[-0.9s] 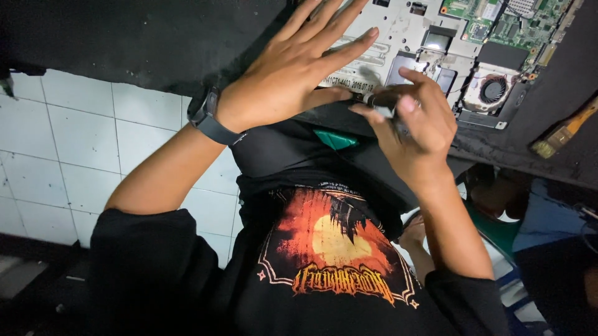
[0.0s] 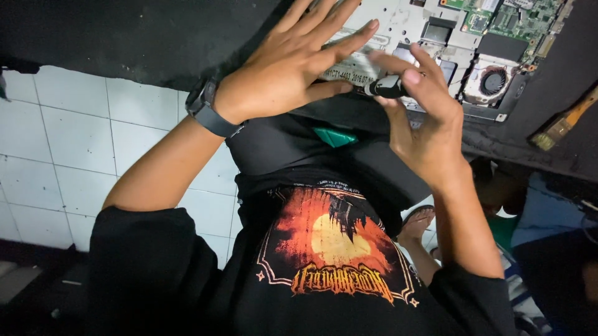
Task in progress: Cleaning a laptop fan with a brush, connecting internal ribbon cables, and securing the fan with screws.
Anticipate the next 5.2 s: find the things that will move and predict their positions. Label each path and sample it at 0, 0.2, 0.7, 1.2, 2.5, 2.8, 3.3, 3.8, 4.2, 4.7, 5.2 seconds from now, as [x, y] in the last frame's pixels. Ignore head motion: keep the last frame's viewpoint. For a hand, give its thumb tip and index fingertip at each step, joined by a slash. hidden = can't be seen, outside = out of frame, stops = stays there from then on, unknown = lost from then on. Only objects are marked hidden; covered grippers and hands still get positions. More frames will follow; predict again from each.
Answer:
black and silver screwdriver: [389, 87] [388, 95] [388, 94] [385, 90] [376, 91] [393, 88] [391, 90] [401, 84] [392, 94] [391, 102] [391, 95]
right hand: [378, 92]/[409, 75] [368, 96]/[410, 89] [381, 101]/[402, 88] [367, 92]/[400, 79] [395, 88]/[394, 89] [382, 93]/[415, 80] [376, 97]/[408, 86] [377, 89]/[432, 75] [390, 98]/[416, 89] [384, 95]/[416, 104] [377, 93]/[414, 96]

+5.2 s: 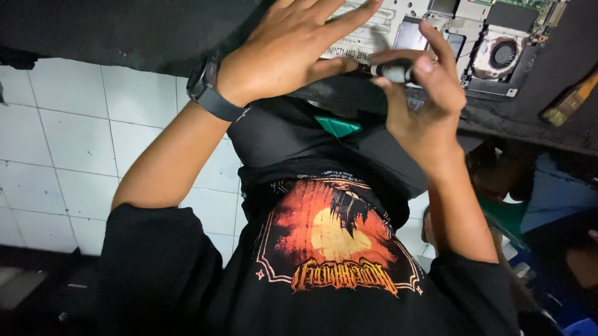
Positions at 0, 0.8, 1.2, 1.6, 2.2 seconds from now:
black and silver screwdriver: [394, 71] [390, 79] [402, 70] [395, 74] [484, 105]
left hand: [353, 66]/[379, 4] [353, 66]/[380, 2] [358, 66]/[384, 0] [358, 68]/outside [360, 64]/[401, 1]
right hand: [378, 72]/[421, 67] [366, 70]/[411, 74] [384, 72]/[434, 63] [389, 67]/[417, 72] [446, 100]/[576, 114]

